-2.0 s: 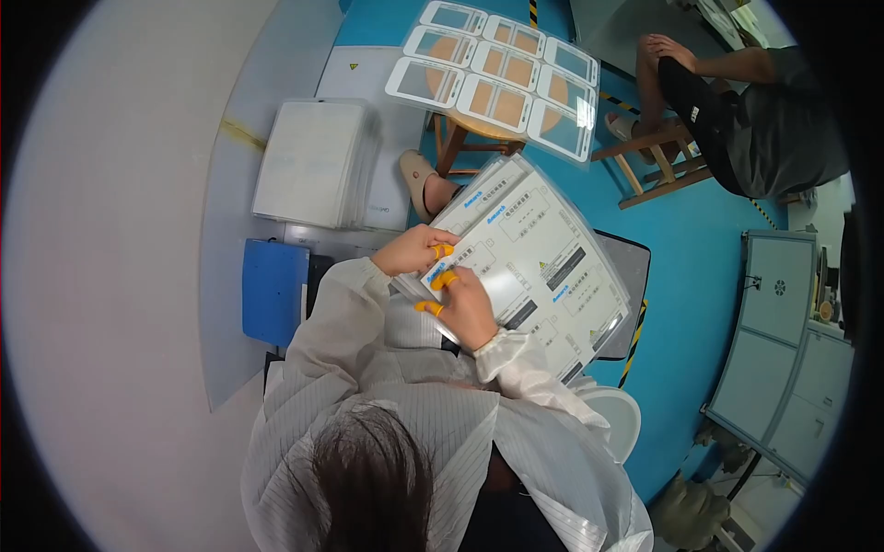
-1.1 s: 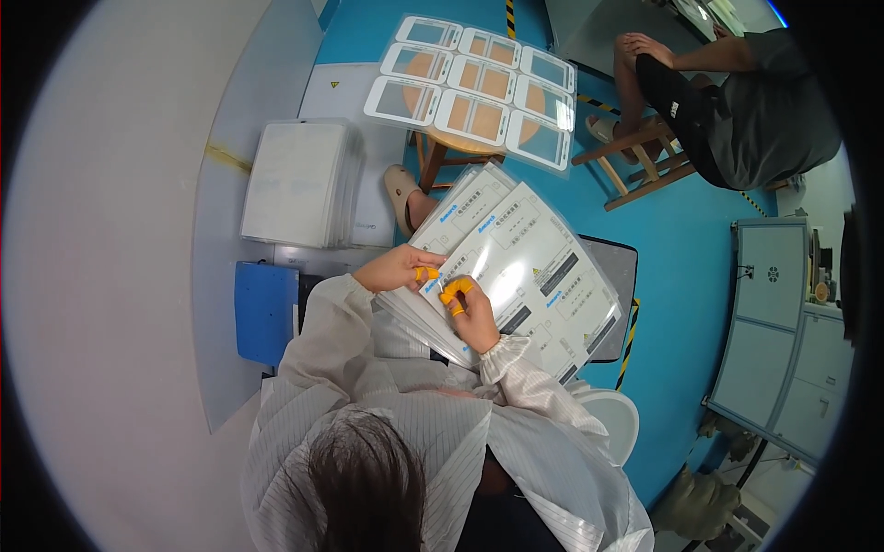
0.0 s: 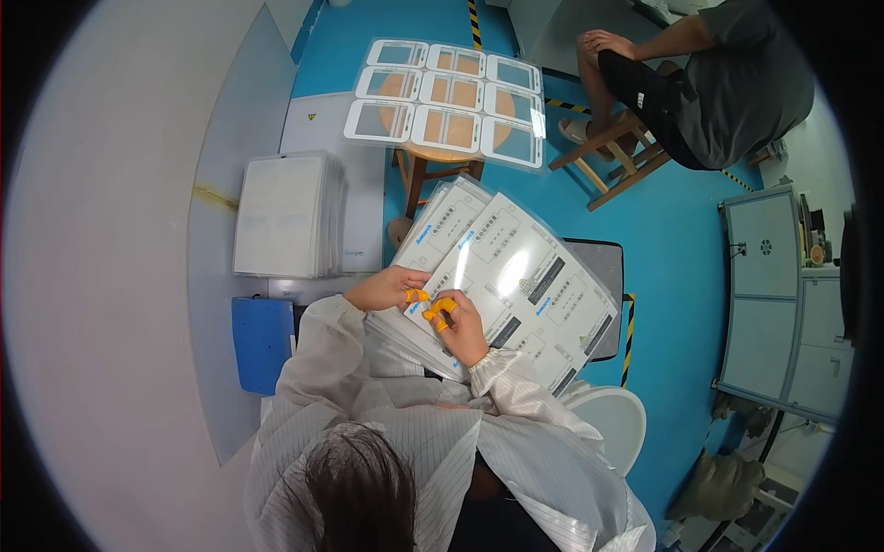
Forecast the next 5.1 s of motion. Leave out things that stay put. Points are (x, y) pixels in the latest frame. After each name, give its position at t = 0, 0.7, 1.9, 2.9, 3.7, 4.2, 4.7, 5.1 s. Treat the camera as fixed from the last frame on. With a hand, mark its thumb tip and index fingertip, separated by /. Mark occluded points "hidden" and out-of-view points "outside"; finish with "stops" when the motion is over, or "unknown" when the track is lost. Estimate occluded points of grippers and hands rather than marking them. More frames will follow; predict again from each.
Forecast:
white printed label sheet: (515, 291) (510, 293) (509, 287) (415, 101) (450, 107) (449, 106) (449, 103) (457, 104)
clear plastic film: hidden hidden (480, 286) (665, 373) (663, 372) (643, 358) (553, 325) (550, 317)
left hand: (418, 298)/(436, 280) (415, 299)/(431, 281) (411, 307)/(427, 284) (351, 158)/(350, 137) (363, 116)/(361, 104) (353, 130)/(351, 116) (355, 131)/(351, 120) (348, 127)/(343, 117)
right hand: (433, 321)/(437, 310) (430, 323)/(433, 313) (507, 293)/(505, 291) (698, 409)/(692, 415) (714, 402)/(709, 400) (715, 347)/(712, 333) (601, 311)/(587, 296) (598, 312)/(585, 303)

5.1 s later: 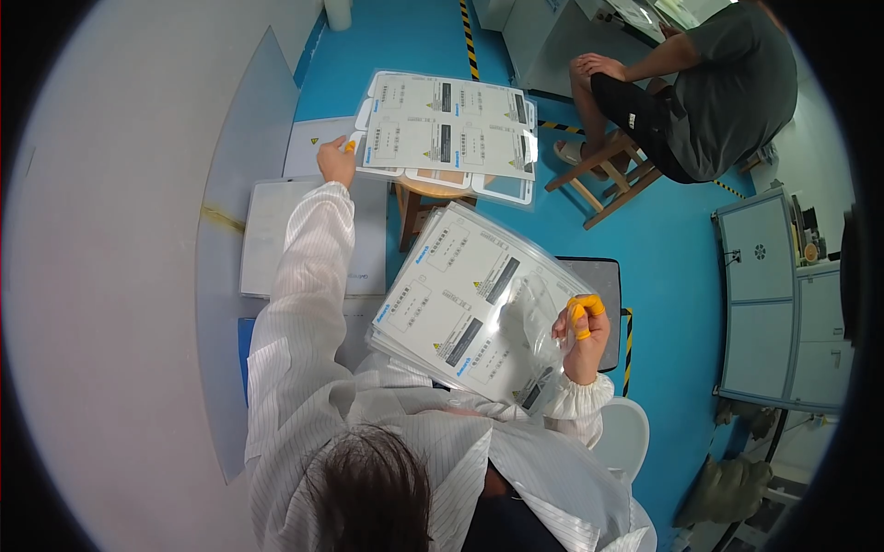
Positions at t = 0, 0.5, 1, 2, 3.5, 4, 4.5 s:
white printed label sheet: (482, 304) (482, 304) (482, 304) (475, 301) (482, 300) (456, 232) (454, 121)
clear plastic film: (541, 320) (536, 321) (523, 315) (507, 323) (494, 313) (611, 307) (633, 379)
clear sheet with nine white frames: (464, 182) (444, 185) stops
left hand: (347, 149)/(342, 140) (341, 184)/(340, 173) (336, 179)/(336, 167) (366, 313)/(369, 306) (383, 322)/(399, 305) (338, 223)/(344, 211) (360, 133)/(364, 125)
right hand: (585, 313)/(573, 306) (573, 310)/(561, 302) (550, 314)/(541, 307) (430, 316)/(429, 313) (514, 286)/(505, 283) (658, 343)/(663, 341) (682, 430)/(677, 428)

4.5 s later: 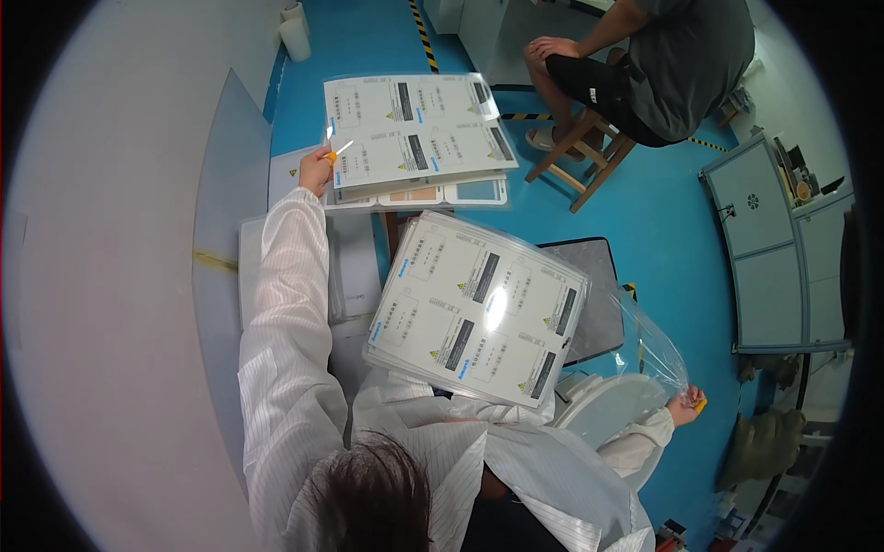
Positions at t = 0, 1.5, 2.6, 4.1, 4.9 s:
white printed label sheet: (418, 127) (401, 133) (401, 133) (401, 133) hidden
white printed label sheet: (478, 308) (447, 294) (452, 294) (423, 217) (419, 135)
clear plastic film: (646, 356) (505, 304) (487, 304) (651, 298) (662, 338)
left hand: (332, 154)/(336, 146) (363, 327)/(364, 320) (364, 326)/(372, 315) (308, 218)/(313, 205) (334, 164)/(335, 158)
right hand: (707, 398)/(700, 397) (426, 329)/(424, 322) (388, 332)/(399, 315) (713, 351)/(713, 348) (719, 371)/(714, 373)

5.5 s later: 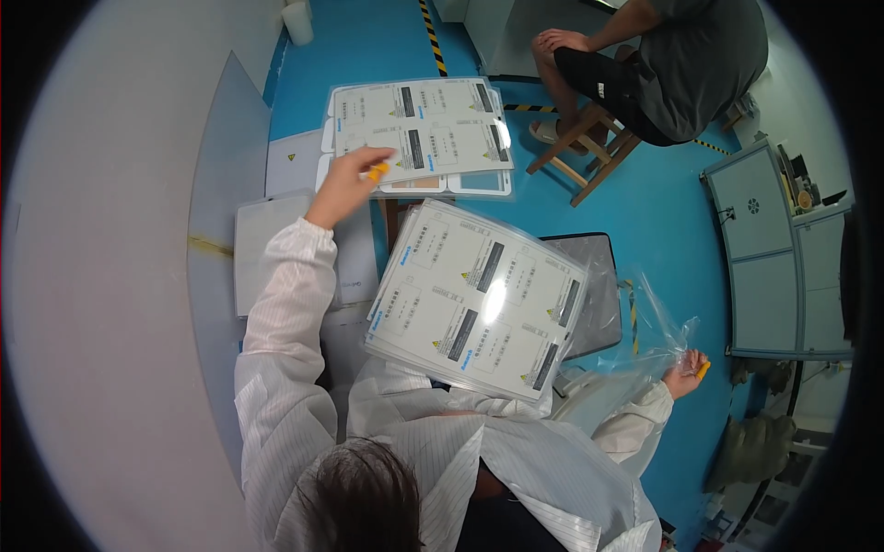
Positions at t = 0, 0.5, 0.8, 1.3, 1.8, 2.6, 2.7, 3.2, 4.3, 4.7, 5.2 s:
white printed label sheet: (479, 298) (479, 298) (479, 298) (479, 298) (479, 298) (479, 298) (479, 298) (475, 295) (470, 294) (463, 289) (433, 189)
clear plastic film: (644, 331) (640, 322) (638, 329) (628, 323) (625, 324) (606, 313) (588, 304) (490, 308) (504, 308) (501, 291) (655, 297)
left hand: (380, 174)/(389, 155) (557, 411)/(596, 375) (522, 389)/(550, 360) (390, 219)/(397, 222) (384, 195)/(393, 200) (370, 279)/(375, 275) (372, 308)/(376, 302) (376, 318)/(381, 311) (370, 325)/(380, 313) (386, 305)/(395, 288) (326, 216)/(328, 203)
right hand: (709, 360)/(702, 364) (709, 333)/(701, 337) (702, 325)/(693, 330) (698, 330)/(690, 333) (696, 328)/(688, 332) (691, 311)/(681, 303) (668, 294)/(654, 283) (388, 342)/(395, 326) (430, 311)/(427, 300) (497, 288)/(484, 281) (689, 338)/(700, 338)

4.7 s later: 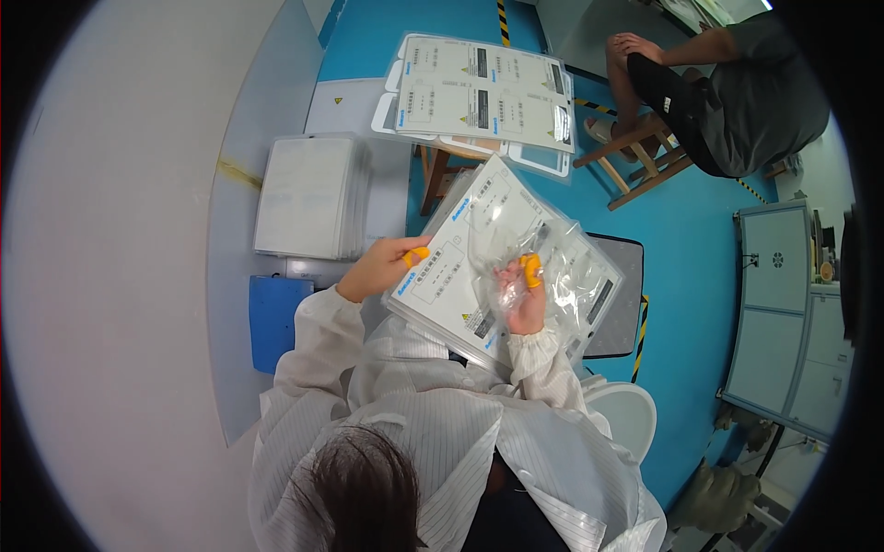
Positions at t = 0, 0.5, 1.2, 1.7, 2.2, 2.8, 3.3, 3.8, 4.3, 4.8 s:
white printed label sheet: (503, 262) (489, 155) (486, 92) stops
white printed label sheet: hidden (525, 287) (525, 287) (500, 273) (493, 273) (497, 273) (496, 273) (498, 272) (499, 273) (525, 276)
clear plastic film: (540, 273) (673, 318) (667, 358) (535, 282) (530, 278) (528, 278) (526, 275) (530, 275) (553, 278) (592, 291)
left hand: (421, 261)/(434, 246) (373, 158)/(378, 145) (391, 96)/(389, 88) (398, 271)/(405, 262) (403, 273)/(403, 266) (401, 278)/(398, 270) (403, 277)/(407, 268) (401, 271)/(404, 264) (400, 277)/(411, 267) (417, 236)/(428, 220)
right hand: (537, 268)/(525, 259) (695, 366)/(704, 369) (731, 386)/(725, 365) (430, 296)/(426, 289) (432, 287)/(430, 282) (432, 286)/(432, 282) (410, 303)/(426, 287) (427, 295)/(429, 286) (539, 256)/(529, 251) (605, 274)/(596, 276)

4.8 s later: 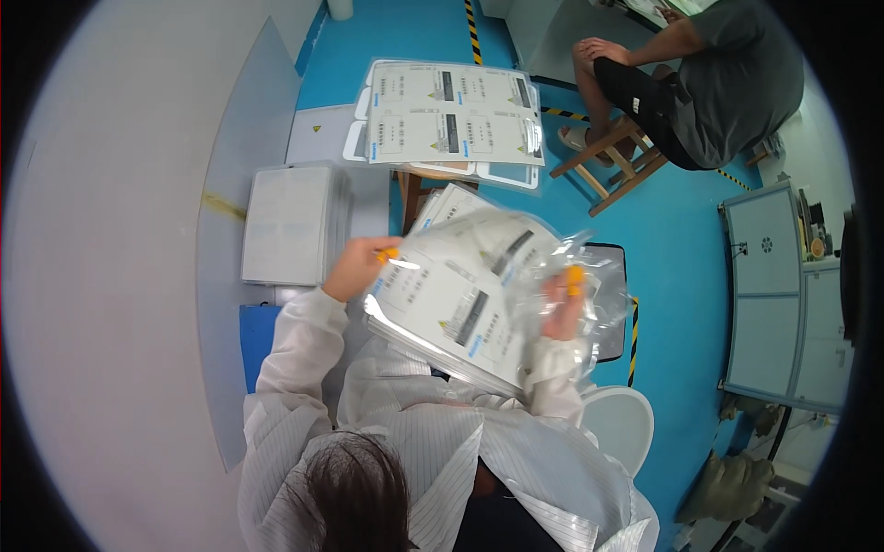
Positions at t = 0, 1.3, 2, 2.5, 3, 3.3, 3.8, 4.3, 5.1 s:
white printed label sheet: (477, 288) (482, 288) (493, 289) (490, 289) (493, 294) stops
clear plastic film: (569, 297) (609, 319) hidden hidden hidden hidden hidden hidden hidden
left hand: (391, 256)/(400, 240) (380, 272)/(386, 269) (388, 290)/(387, 281) (387, 300)/(382, 292) (378, 301)/(373, 300) (381, 306)/(377, 304) (385, 311)/(394, 305) (380, 309)/(392, 301) (376, 312)/(386, 300)
right hand: (581, 279)/(572, 281) (553, 299)/(553, 283) (620, 445)/(618, 443) (633, 426)/(625, 427) (597, 493)/(596, 491) (642, 421)/(641, 412) (401, 332)/(405, 316) (392, 332)/(399, 321) (393, 327)/(395, 322)

